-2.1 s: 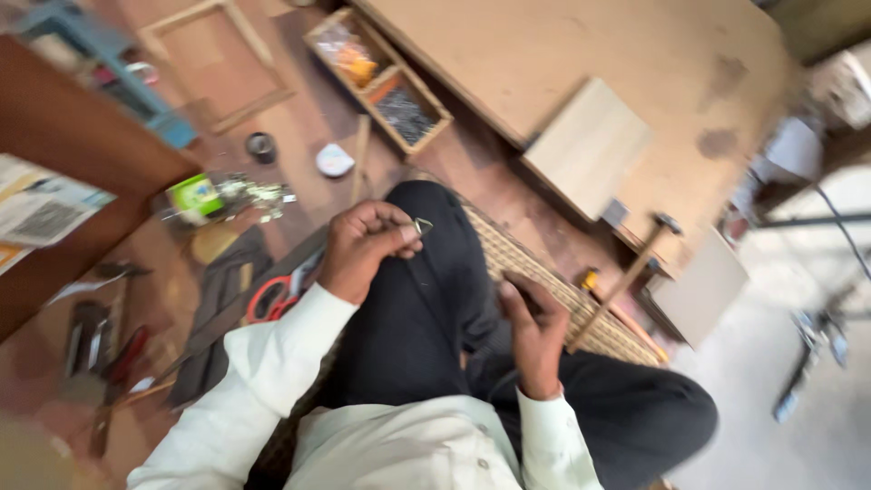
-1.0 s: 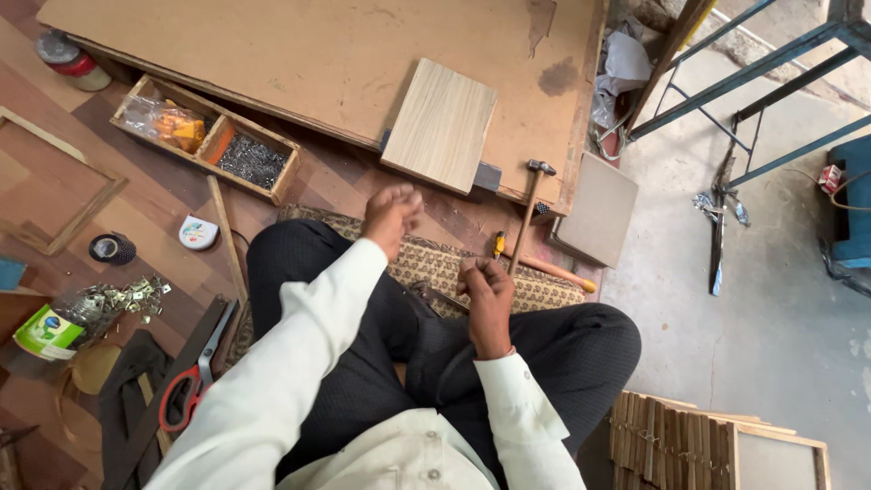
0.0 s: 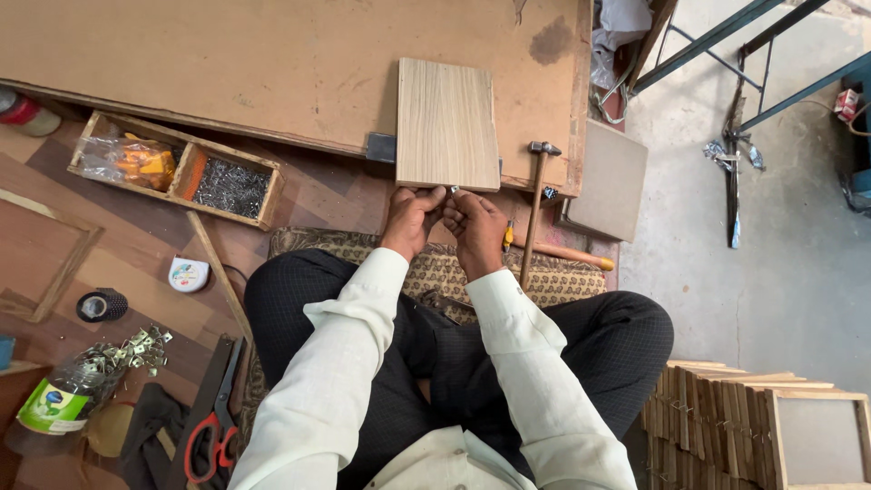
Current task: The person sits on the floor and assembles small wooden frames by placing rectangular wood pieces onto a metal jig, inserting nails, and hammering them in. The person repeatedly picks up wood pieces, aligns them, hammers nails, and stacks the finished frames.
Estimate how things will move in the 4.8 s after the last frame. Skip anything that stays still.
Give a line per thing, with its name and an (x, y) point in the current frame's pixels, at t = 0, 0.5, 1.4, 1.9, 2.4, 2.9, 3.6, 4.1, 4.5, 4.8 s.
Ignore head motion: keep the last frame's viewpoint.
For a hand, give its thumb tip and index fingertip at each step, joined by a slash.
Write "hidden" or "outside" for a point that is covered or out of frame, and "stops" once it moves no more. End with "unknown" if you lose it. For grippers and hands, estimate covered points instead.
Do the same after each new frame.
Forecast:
wooden frame with light wood-grain backing: (446, 124) (449, 130) (451, 133) (451, 132) (454, 133) (459, 103) stops
small metal triangle hanger: (453, 189) (459, 196) (462, 197) (459, 188) (456, 179) (453, 169) stops
hammer with wooden handle: (533, 212) (533, 212) (533, 212) (533, 212) (533, 212) (533, 212) (533, 212) (516, 225) stops
left hand: (439, 188)/(439, 178) (445, 199)/(446, 191) (444, 203)/(443, 194) (445, 202)/(448, 196) (442, 202)/(444, 194) (430, 206)/(428, 189) (389, 155)/(382, 139) (244, 191)/(248, 177) stops
right hand: (463, 194)/(457, 193) (463, 198)/(459, 201) (458, 206)/(454, 205) (458, 200)/(453, 201) (455, 202)/(451, 201) (466, 210)/(464, 205) (472, 192)/(487, 163) (494, 259)/(508, 237) (489, 257)/(502, 235) (486, 256)/(501, 235)

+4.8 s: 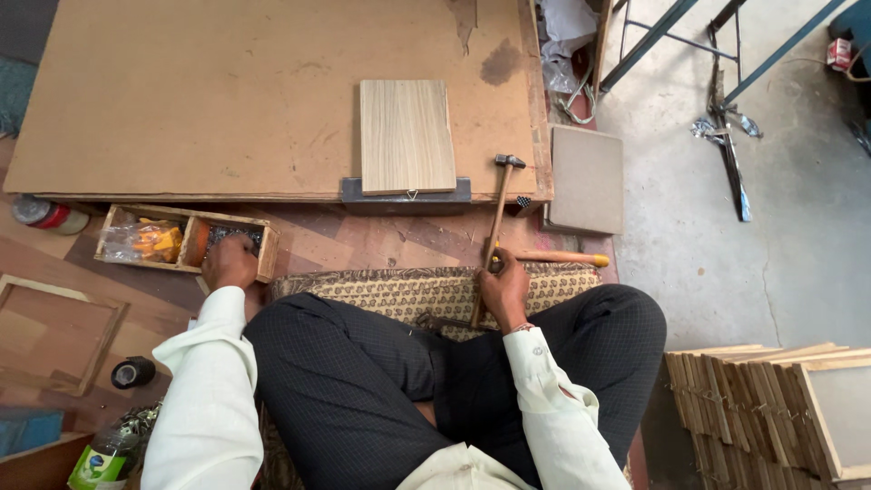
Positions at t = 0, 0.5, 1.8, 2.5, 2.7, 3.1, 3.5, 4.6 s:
wooden frame with light wood-grain backing: (407, 136) (407, 136) (407, 136) (390, 135) (393, 134) (393, 136) (396, 133) (433, 189)
hammer with wooden handle: (494, 238) (492, 236) (500, 224) (458, 225) (468, 217) (484, 213) (463, 230) (502, 246)
left hand: (248, 250)/(256, 240) (256, 208)/(254, 203) (414, 187)/(417, 186) (419, 187)/(419, 185) (407, 182)/(405, 179) (401, 185)/(405, 183) (401, 186)/(405, 184) (448, 235)/(448, 238)
right hand: (483, 273)/(495, 250) (481, 269)/(492, 248) (501, 264)/(494, 265) (482, 280)/(486, 259) (489, 279)/(492, 259) (491, 277)/(496, 259) (487, 282)/(488, 263) (490, 263)/(485, 248)

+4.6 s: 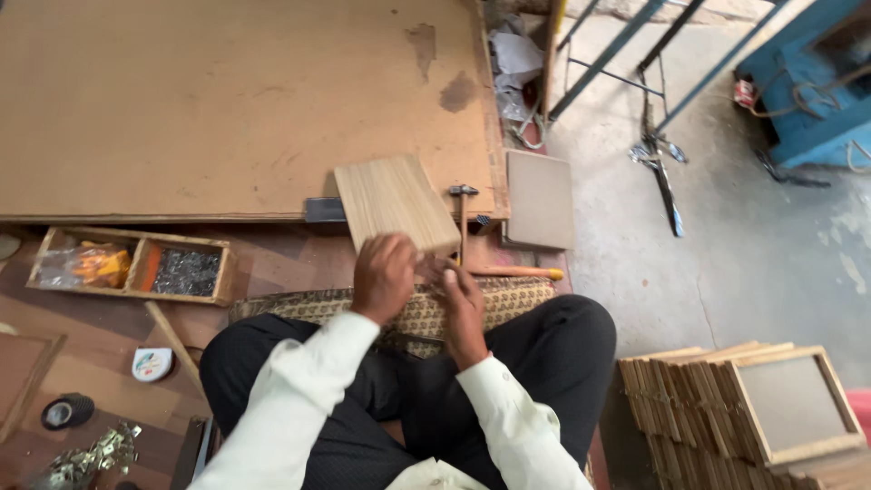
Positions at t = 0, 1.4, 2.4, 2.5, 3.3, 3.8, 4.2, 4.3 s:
wooden frame with light wood-grain backing: (395, 208) (822, 410) (803, 396) stops
dark wood-grain panel with grey reverse: (539, 199) (539, 199) (539, 199) (539, 199) (538, 201) (562, 174) (495, 166) (479, 178)
left hand: (410, 253)/(410, 256) (373, 286)/(369, 288) (390, 298)/(385, 295) (392, 298)/(386, 296) (401, 293)/(391, 296) (406, 292)/(396, 294) (410, 270)/(408, 275) (409, 258)/(416, 265)
right hand: (452, 280)/(446, 266) (745, 398)/(744, 389) (551, 248)/(572, 244) (549, 251)/(568, 246) (566, 246)/(568, 248) (598, 220)/(596, 222) (505, 210)/(508, 207) (470, 236)/(476, 236)

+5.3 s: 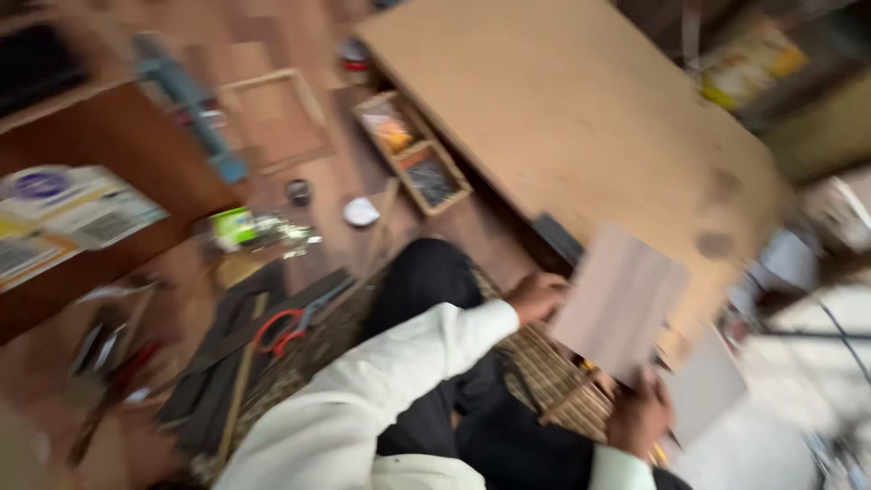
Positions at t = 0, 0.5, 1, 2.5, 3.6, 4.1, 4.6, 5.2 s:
dark wood-grain panel with grey reverse: (618, 301) (650, 319) (660, 332) (688, 343) (574, 232) (579, 233) (581, 230) (585, 226)
open rectangular wooden frame: (276, 122) (276, 122) (275, 122) (596, 237) hidden hidden hidden hidden
left hand: (576, 290)/(574, 286) (338, 151)/(335, 140) (292, 167)/(294, 160) (552, 237)/(551, 228) (506, 211)/(516, 193) (508, 230)/(523, 211) (515, 228)/(526, 210) (517, 223)/(527, 210)
right hand: (648, 371)/(645, 363) (662, 376)/(656, 368) (682, 386)/(678, 371) (659, 397)/(661, 394) (592, 306)/(609, 296) (590, 304)/(595, 297) (595, 299)/(601, 292) (597, 295)/(604, 290)

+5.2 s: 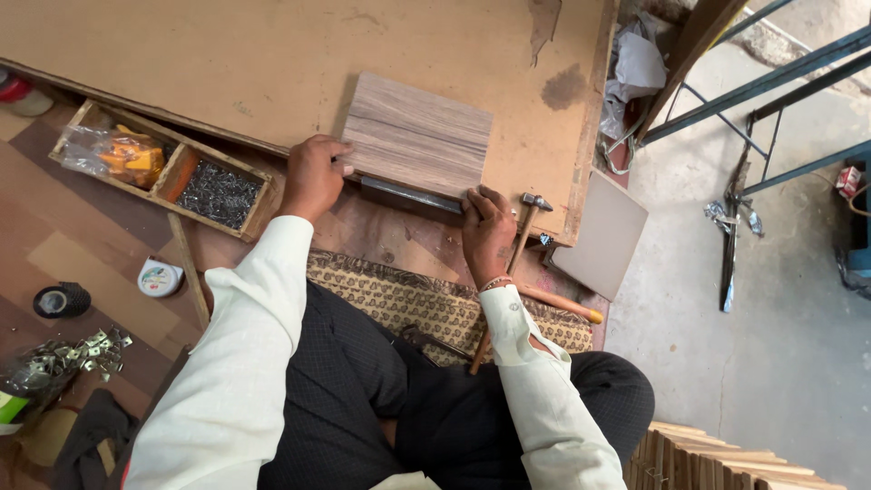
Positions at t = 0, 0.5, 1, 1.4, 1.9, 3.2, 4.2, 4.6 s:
dark wood-grain panel with grey reverse: (415, 136) (420, 134) (419, 123) (407, 196) (422, 131) (426, 133) (414, 137) (410, 137)
left hand: (349, 168)/(350, 147) (350, 162)/(350, 148) (362, 141)/(352, 123) (373, 138)/(370, 125) (373, 161)/(348, 123) (364, 166)/(363, 147) (343, 165)/(342, 144) (340, 166)/(338, 145)
right hand: (467, 200)/(471, 191) (469, 196)/(474, 189) (467, 197)/(474, 188) (473, 172)/(500, 131) (488, 180)/(490, 167) (477, 196)/(480, 190) (456, 201)/(454, 194) (452, 197)/(453, 191)

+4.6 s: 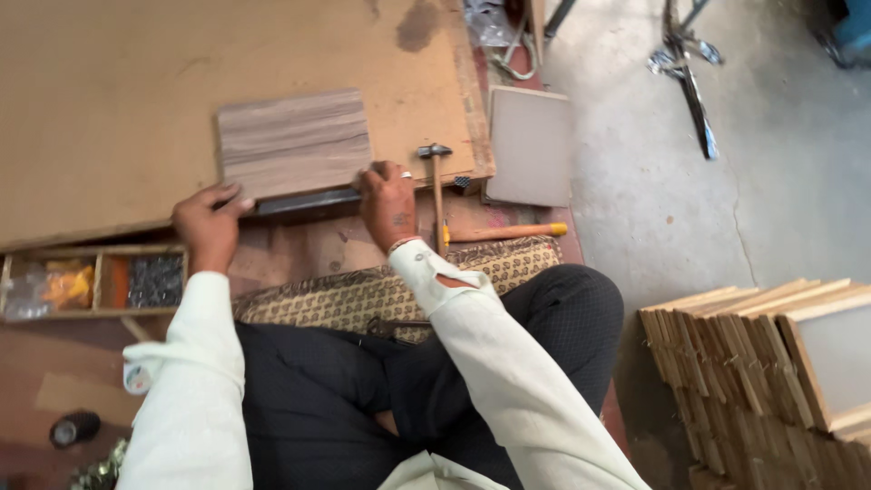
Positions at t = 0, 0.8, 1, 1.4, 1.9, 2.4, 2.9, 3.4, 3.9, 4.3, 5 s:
hammer with wooden handle: (440, 225) (440, 225) (440, 225) (440, 225) (440, 225) (445, 232) (405, 233) (401, 213) (405, 209) (414, 202) (410, 231)
dark wood-grain panel with grey reverse: (295, 144) (305, 133) (304, 134) (303, 134) (301, 133) (303, 138) (304, 131) stops
left hand: (250, 203)/(238, 184) (191, 276)/(196, 262) (188, 272)/(194, 269) (170, 240)/(167, 237) (364, 166)/(362, 166) (366, 168)/(364, 170) (369, 172)/(369, 169) (368, 169)/(361, 168) (351, 174)/(353, 172) stops
right hand: (363, 181)/(360, 174) (383, 204)/(375, 160) (382, 205)/(376, 159) (386, 204)/(374, 161) (388, 204)/(375, 162) (444, 249)/(451, 235) (432, 280)/(437, 265) (435, 274)/(442, 254) (441, 273)/(441, 258) (445, 275)/(449, 253) (437, 272)/(444, 265)

